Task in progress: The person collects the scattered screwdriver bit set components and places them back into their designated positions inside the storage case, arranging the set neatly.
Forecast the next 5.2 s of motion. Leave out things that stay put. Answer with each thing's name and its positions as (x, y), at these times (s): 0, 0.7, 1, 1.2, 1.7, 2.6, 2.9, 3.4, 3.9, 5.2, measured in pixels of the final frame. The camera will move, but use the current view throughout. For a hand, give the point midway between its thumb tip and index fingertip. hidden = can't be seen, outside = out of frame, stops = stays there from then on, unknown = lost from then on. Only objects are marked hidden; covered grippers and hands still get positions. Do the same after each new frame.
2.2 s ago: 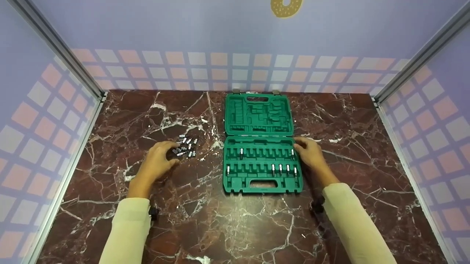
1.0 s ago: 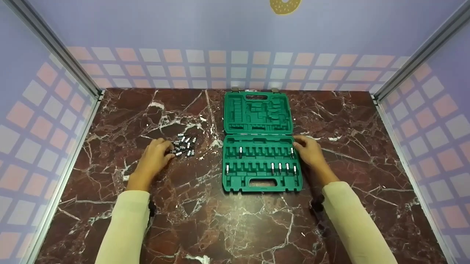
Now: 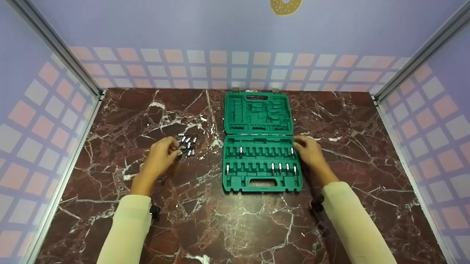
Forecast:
chrome screwdriver bit socket: (177, 149) (196, 144) (208, 141) (216, 142) (236, 147) (261, 160) (264, 163) (265, 167) stops
left hand: (177, 146) (196, 142) (207, 140) (215, 139) (235, 145) (261, 159) (264, 161) (265, 161) (266, 159) (248, 153)

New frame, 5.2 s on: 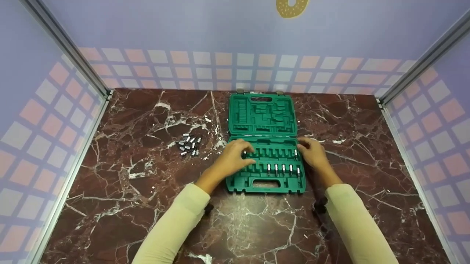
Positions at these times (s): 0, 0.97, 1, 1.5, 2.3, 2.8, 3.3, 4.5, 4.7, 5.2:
chrome screwdriver bit socket: (184, 153) (184, 153) (184, 153) (184, 153) (183, 154) (185, 151) (200, 150) (247, 157) (254, 161) (261, 166)
left hand: (252, 154) (205, 145) (203, 145) (188, 150) (182, 150) (183, 149) (199, 148) (247, 154) (253, 158) (261, 162)

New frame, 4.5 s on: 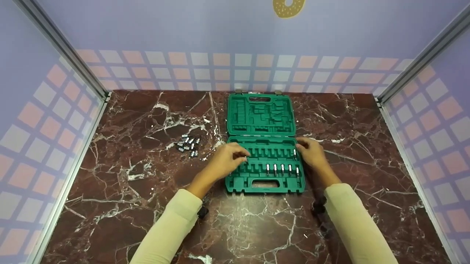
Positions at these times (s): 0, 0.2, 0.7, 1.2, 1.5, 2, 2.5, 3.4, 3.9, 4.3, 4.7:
chrome screwdriver bit socket: (246, 158) (253, 161) (260, 166) stops
left hand: (246, 155) (252, 158) (260, 162) (261, 161) (261, 160) (261, 159) (258, 157) (219, 150) (199, 149) (188, 148) (184, 148)

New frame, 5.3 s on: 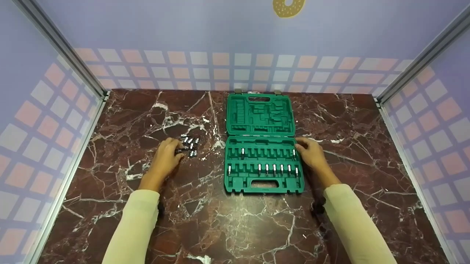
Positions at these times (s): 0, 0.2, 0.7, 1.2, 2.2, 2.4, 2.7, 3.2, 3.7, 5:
chrome screwdriver bit socket: (179, 151) (179, 151) (183, 151) (192, 149) (226, 157) (236, 160) (245, 162) (252, 165) (252, 168) (252, 169)
left hand: (181, 148) (180, 148) (183, 147) (191, 147) (226, 154) (235, 158) (243, 160) (252, 163) (252, 162) (251, 159)

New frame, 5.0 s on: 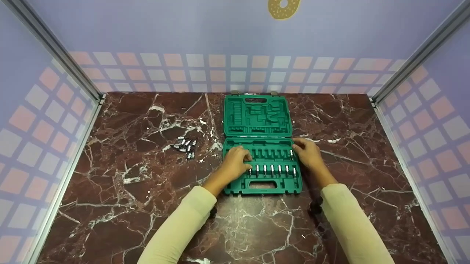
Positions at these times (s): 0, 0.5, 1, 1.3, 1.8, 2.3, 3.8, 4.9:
chrome screwdriver bit socket: (176, 146) (176, 146) (176, 146) (176, 146) (176, 146) (175, 147) (179, 148) (213, 154)
left hand: (249, 161) (238, 159) (220, 153) (205, 150) (182, 146) (175, 144) (176, 145) (211, 152)

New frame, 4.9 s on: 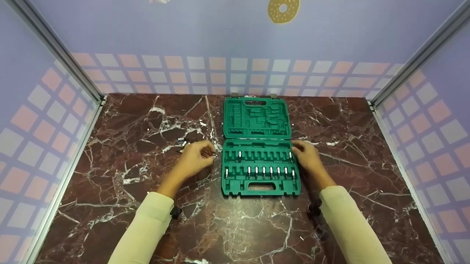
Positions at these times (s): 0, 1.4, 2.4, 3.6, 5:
chrome screwdriver bit socket: (213, 155) (242, 169) stops
left hand: (211, 153) (241, 166) (241, 163) (208, 148) (183, 149)

